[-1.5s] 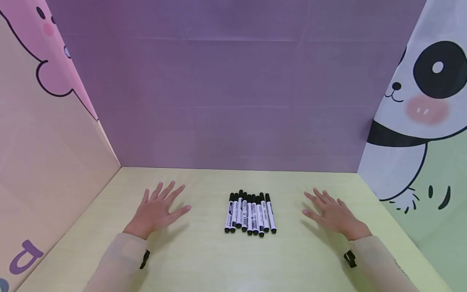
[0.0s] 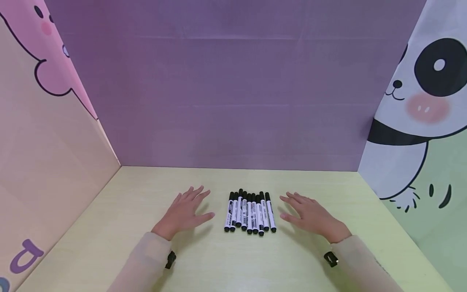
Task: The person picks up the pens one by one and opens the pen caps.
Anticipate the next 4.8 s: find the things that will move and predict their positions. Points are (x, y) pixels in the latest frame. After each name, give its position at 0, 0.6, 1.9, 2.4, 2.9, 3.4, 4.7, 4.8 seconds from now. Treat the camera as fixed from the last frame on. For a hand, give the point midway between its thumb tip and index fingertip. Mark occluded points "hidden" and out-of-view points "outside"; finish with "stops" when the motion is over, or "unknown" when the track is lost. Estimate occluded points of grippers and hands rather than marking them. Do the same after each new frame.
white marker pen: (229, 213) (229, 213) (225, 213) (221, 211) (227, 205) (235, 207) (241, 208) (241, 208)
black pen cap: (231, 195) (231, 195) (230, 197) (230, 196) (239, 189) (250, 192) (259, 196) (259, 196)
left hand: (206, 200) (217, 202) (221, 209) (217, 211) (222, 204) (229, 207) (247, 203) (247, 204)
right hand: (274, 205) (265, 207) (251, 214) (250, 212) (249, 207) (249, 196) stops

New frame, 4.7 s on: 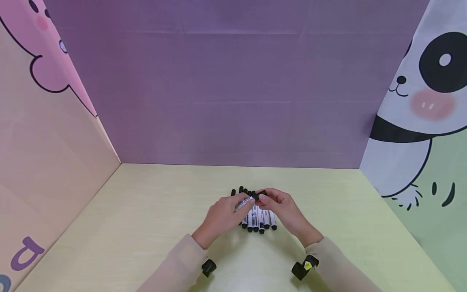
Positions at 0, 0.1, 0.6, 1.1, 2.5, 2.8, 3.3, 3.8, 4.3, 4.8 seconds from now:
white marker pen: (242, 206) (242, 206) (241, 206) (241, 204) (229, 200) (224, 197) (205, 188) (178, 184) (150, 185) (123, 191)
black pen cap: (260, 194) (260, 194) (260, 192) (261, 191) (267, 187) (268, 187) (269, 187) (272, 186) (275, 185) (279, 185)
left hand: (247, 201) (247, 202) (247, 201) (248, 201) (228, 197) (222, 194) (205, 186) (179, 183) (151, 183) (125, 191)
right hand: (250, 194) (250, 194) (250, 192) (251, 191) (256, 185) (257, 186) (261, 191) (264, 188) (268, 188) (272, 188)

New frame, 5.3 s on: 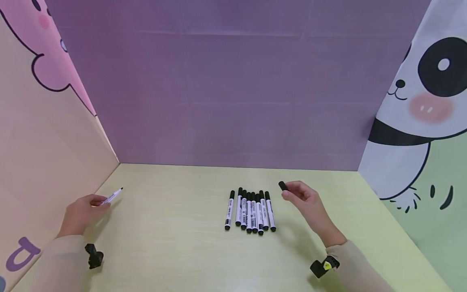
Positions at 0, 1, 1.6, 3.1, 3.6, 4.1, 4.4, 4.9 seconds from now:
white marker pen: (106, 202) (101, 209) (93, 215) stops
black pen cap: (283, 187) (292, 186) (301, 185) (337, 184) (347, 186) (354, 193) (355, 197) (354, 200)
left hand: (105, 201) (96, 207) (107, 200) (153, 190) (169, 190) (187, 201) (193, 206) (201, 208)
right hand: (276, 190) (284, 187) (292, 186) (327, 184) (337, 185) (346, 193) (348, 197) (347, 198)

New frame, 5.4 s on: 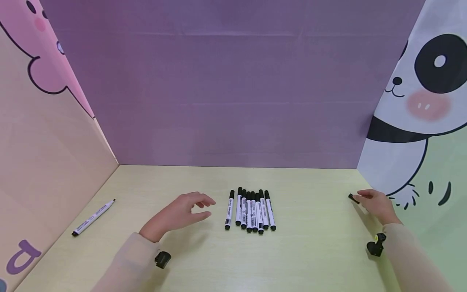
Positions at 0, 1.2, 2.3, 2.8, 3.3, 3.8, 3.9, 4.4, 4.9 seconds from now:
white marker pen: (230, 210) (230, 210) (230, 210) (227, 210) (226, 207) (236, 200) (238, 199) (244, 200) (247, 205)
black pen cap: (232, 194) (232, 194) (232, 194) (232, 194) (233, 191) (246, 184) (249, 184) (258, 186) (266, 193)
left hand: (207, 209) (219, 205) (225, 204) (223, 206) (223, 203) (234, 197) (235, 197) (241, 198) (246, 202)
right hand: (347, 193) (314, 186) (283, 190) (275, 193) (271, 194) (268, 193) (267, 193) (263, 189) (259, 191)

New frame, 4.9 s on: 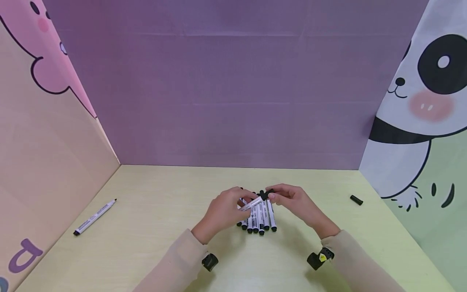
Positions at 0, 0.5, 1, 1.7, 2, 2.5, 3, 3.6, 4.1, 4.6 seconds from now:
black pen cap: (267, 194) (268, 194) (267, 195) (265, 192) (267, 192) (267, 193) (268, 194) (268, 193) (273, 188) (276, 187)
left hand: (247, 203) (251, 203) (255, 202) (256, 199) (257, 197) (258, 198) (258, 199) (256, 199) (248, 199) (243, 199)

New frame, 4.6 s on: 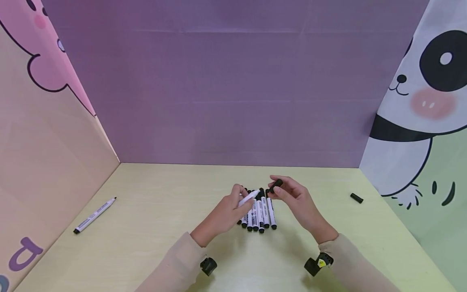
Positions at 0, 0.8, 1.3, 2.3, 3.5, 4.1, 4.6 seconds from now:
white marker pen: (243, 201) (231, 194) (221, 191) (177, 187) (126, 198) (112, 207) (106, 213)
black pen cap: (276, 186) (276, 186) (278, 186) (278, 187) (285, 186) (284, 183) (290, 182)
left hand: (243, 198) (231, 191) (221, 189) (179, 184) (129, 196) (113, 205) (107, 209)
right hand: (265, 183) (266, 189) (268, 188) (270, 189) (277, 188) (278, 186) (284, 185)

